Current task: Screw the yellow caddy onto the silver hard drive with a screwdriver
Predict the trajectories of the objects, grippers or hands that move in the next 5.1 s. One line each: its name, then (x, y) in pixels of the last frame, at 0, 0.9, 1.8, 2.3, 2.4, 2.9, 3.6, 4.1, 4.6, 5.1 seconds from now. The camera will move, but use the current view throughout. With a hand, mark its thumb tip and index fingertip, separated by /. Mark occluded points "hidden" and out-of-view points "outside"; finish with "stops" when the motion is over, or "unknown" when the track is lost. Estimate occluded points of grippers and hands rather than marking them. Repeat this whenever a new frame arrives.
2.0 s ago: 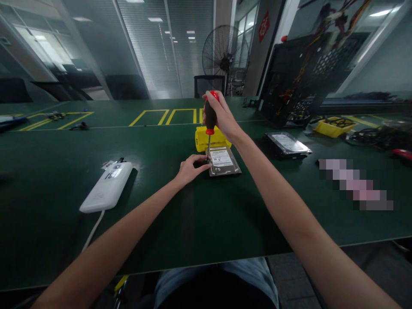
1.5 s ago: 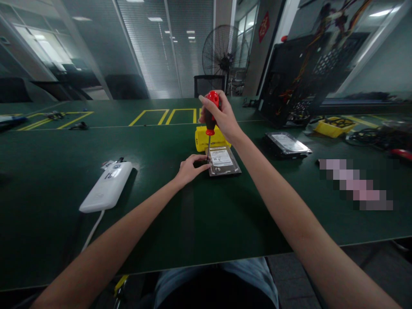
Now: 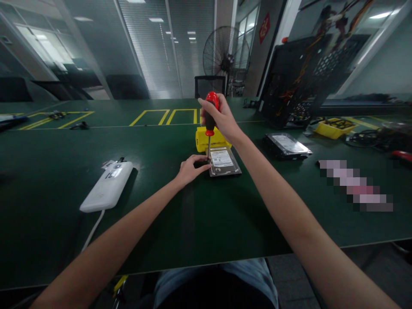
right hand: (203, 98)/(204, 96) (207, 96)/(205, 93) (216, 90)/(205, 93) (205, 98)/(204, 92) (206, 98)/(203, 93) (208, 95)/(206, 96) (217, 89)/(204, 100) (207, 95)/(208, 99) (214, 89)/(205, 101) (223, 86)/(206, 98)

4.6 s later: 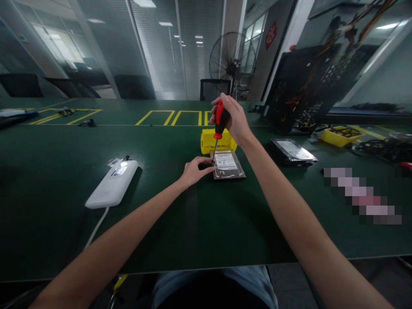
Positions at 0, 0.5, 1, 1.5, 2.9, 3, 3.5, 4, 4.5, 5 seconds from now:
right hand: (225, 94)/(214, 105) (234, 91)/(215, 102) (216, 101)/(214, 101) (223, 98)/(213, 102) (224, 96)/(214, 99) (227, 95)/(214, 100) (219, 99)/(214, 96) (226, 95)/(214, 101) (218, 100)/(213, 98) (222, 97)/(213, 101)

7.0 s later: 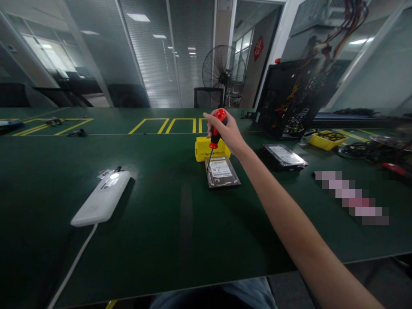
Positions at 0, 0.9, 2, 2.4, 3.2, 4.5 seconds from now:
right hand: (207, 114)/(210, 116) (203, 115)/(208, 119) (214, 109)/(207, 112) (209, 116)/(209, 109) (211, 112)/(211, 111) (210, 111)/(205, 113)

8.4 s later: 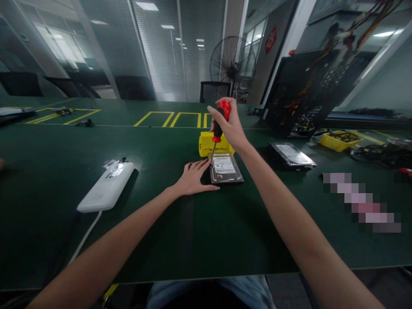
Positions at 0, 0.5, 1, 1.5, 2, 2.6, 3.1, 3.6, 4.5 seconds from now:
red and black screwdriver: (218, 133) (217, 134) (266, 132) (258, 167) hidden hidden hidden hidden hidden
right hand: (212, 109)/(215, 102) (211, 107)/(216, 99) (269, 106)/(270, 105) (245, 154)/(246, 155) (234, 152)/(231, 150) (228, 156)/(228, 155) (227, 158)/(227, 156) (228, 158)/(226, 156) (225, 150)/(222, 145)

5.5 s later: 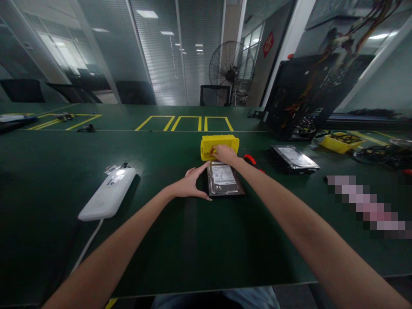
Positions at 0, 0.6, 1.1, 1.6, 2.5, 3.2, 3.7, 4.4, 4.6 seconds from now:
right hand: (212, 154)/(211, 153) (217, 163)/(217, 163) (235, 182)/(233, 180) (235, 181)/(228, 174) (235, 178)/(229, 170) (223, 163)/(221, 163) (205, 159)/(205, 160) stops

